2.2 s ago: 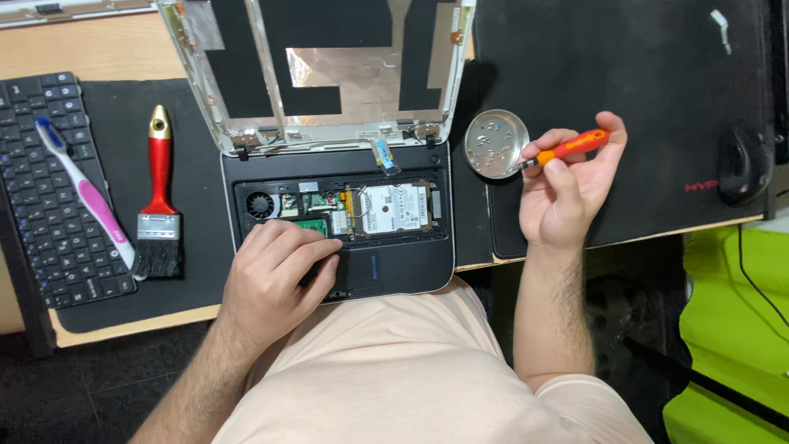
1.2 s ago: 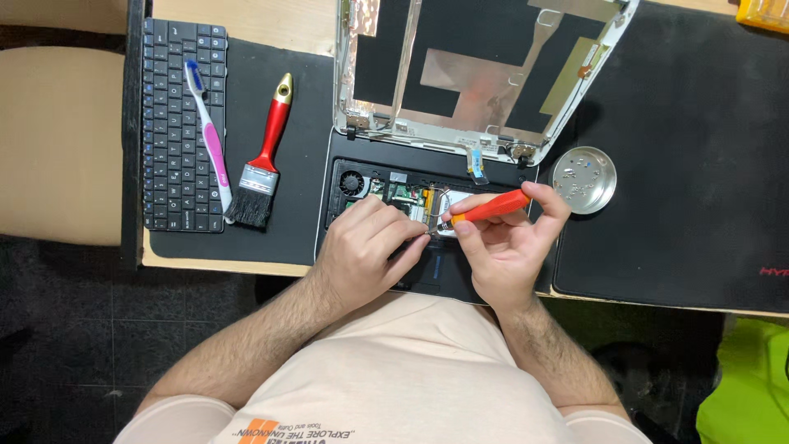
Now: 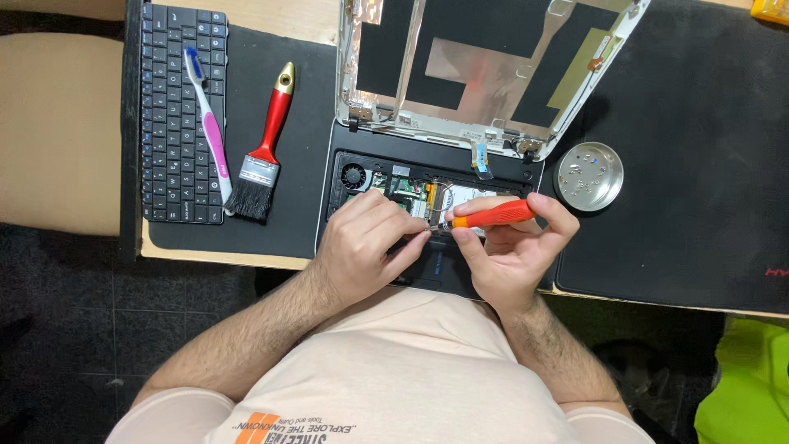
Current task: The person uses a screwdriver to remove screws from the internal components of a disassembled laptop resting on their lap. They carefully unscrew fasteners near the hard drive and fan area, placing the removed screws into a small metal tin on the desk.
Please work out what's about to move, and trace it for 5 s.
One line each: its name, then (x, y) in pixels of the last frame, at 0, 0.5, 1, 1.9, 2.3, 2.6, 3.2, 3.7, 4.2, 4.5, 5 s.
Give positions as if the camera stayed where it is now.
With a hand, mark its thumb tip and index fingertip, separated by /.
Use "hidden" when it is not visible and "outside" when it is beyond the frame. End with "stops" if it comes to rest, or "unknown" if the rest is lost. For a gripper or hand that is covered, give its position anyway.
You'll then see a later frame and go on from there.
red and orange screwdriver: (488, 216) (497, 216) (594, 197) (581, 192) (575, 189) (570, 185) (573, 184) (572, 183) (577, 184) (574, 183) (560, 182)
left hand: (426, 228)/(426, 228) (433, 237)/(430, 220) (443, 251)/(428, 253) (403, 225)/(384, 246) (407, 224)/(392, 244) stops
right hand: (456, 231)/(537, 195) (465, 229)/(549, 198) (563, 193)/(649, 192) (557, 192)/(635, 188) (549, 190)/(629, 183) (545, 188)/(617, 177) (546, 187)/(618, 174) (545, 186)/(615, 175) (553, 186)/(626, 177) (547, 185)/(618, 175) (537, 183)/(596, 173)

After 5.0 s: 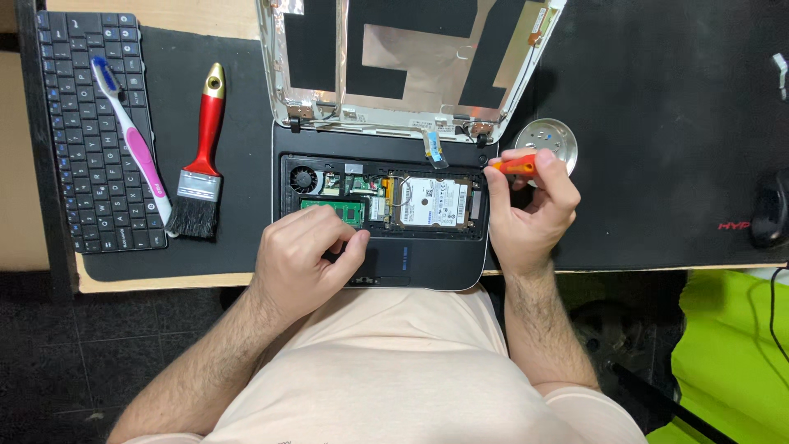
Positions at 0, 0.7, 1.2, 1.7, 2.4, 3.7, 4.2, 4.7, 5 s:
right hand: (491, 168)/(546, 152) (491, 167)/(529, 145) (486, 162)/(533, 149) (490, 158)/(535, 144) (494, 159)/(538, 146) (491, 166)/(532, 150) (491, 157)/(543, 149) (494, 163)/(542, 155) (495, 165)/(535, 144)

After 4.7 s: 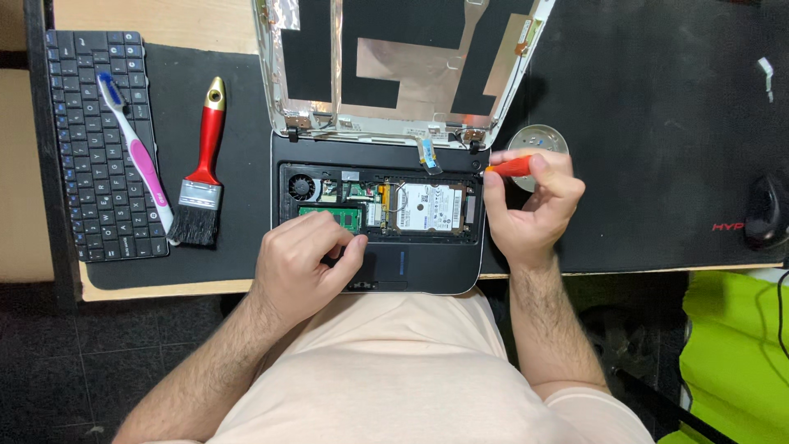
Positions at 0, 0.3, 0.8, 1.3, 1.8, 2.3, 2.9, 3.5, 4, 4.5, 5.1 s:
red and orange screwdriver: (508, 166) (503, 168) (514, 164) (505, 166) (507, 171) (505, 167) (498, 171) (626, 166) (597, 161) (608, 161) (605, 161)
right hand: (487, 168)/(532, 159) (488, 170)/(525, 149) (491, 163)/(539, 148) (488, 167)/(526, 152) (487, 167)/(532, 161) (493, 170)/(530, 147) (484, 171)/(511, 154) (614, 166)/(678, 155) (583, 163)/(635, 158) (594, 162)/(646, 163) (590, 164)/(638, 154)

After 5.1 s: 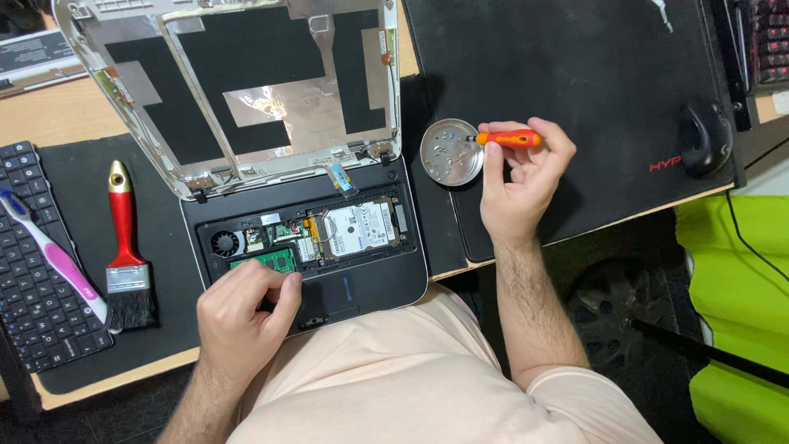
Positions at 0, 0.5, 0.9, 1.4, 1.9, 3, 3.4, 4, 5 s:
red and orange screwdriver: (504, 138) (503, 141) (408, 205) (338, 234) (333, 243) (325, 260) (326, 252) (331, 251) (316, 258)
left hand: (293, 270)/(284, 298) (290, 273)/(279, 303) (228, 282)/(248, 295) (301, 277)/(287, 267) (296, 277)/(292, 281) (297, 274)/(295, 279) (290, 272)/(291, 274) (293, 272)/(292, 272) (283, 279)/(280, 287)
right hand: (494, 144)/(528, 125) (492, 143)/(526, 131) (397, 212)/(441, 182) (331, 245)/(358, 208) (326, 256)/(358, 220) (321, 276)/(339, 236) (320, 264)/(335, 231) (325, 265)/(347, 222) (312, 268)/(326, 242)

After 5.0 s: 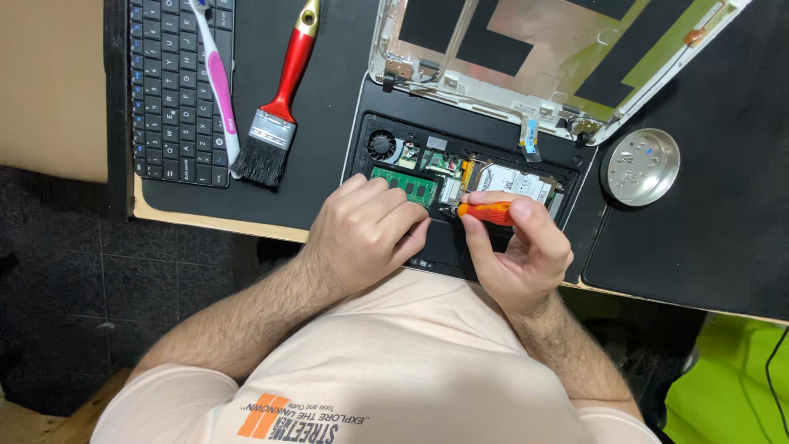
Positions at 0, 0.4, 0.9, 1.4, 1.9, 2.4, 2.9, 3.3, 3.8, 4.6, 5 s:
red and orange screwdriver: (485, 212) (475, 211) (467, 211) (460, 213) (461, 221) (469, 224) (469, 223) (475, 224) (475, 219) (596, 237) (584, 232)
left hand: (428, 212)/(419, 218) (426, 213)/(417, 220) (426, 212)/(417, 220) (430, 214)/(425, 213) (459, 215)/(452, 214) (454, 219)/(455, 218) (454, 220)/(459, 214) (461, 219)/(466, 218) (459, 218)/(459, 216) (352, 191)/(365, 166) (341, 193)/(363, 180)
right hand: (464, 217)/(517, 204) (456, 215)/(497, 204) (454, 212)/(484, 202) (451, 214)/(466, 209) (458, 225)/(459, 217) (463, 227)/(474, 221) (467, 225)/(465, 211) (453, 232)/(469, 206) (462, 222)/(475, 205) (556, 227)/(601, 213) (549, 228)/(577, 201)

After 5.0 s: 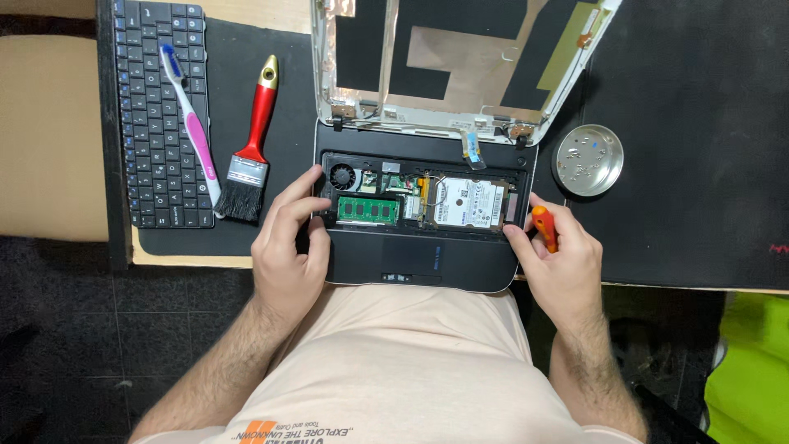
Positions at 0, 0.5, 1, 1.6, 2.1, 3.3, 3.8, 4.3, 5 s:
red and orange screwdriver: (545, 227) (515, 232) (620, 224) (650, 193) (654, 193) (516, 199) (504, 204) (503, 205) (498, 210)
left hand: (312, 218)/(328, 204) (315, 218)/(342, 209) (395, 236)/(400, 227) (431, 235)/(430, 226) (428, 236)/(427, 227) (438, 222)/(435, 205) (430, 214)/(433, 213) (430, 215)/(433, 212) (434, 219)/(440, 221)
right hand: (513, 228)/(534, 199) (508, 229)/(498, 209) (612, 216)/(611, 197) (629, 177)/(666, 177) (633, 177)/(681, 179) (496, 201)/(535, 176) (479, 206)/(520, 182) (476, 209)/(518, 185) (468, 215)/(497, 194)

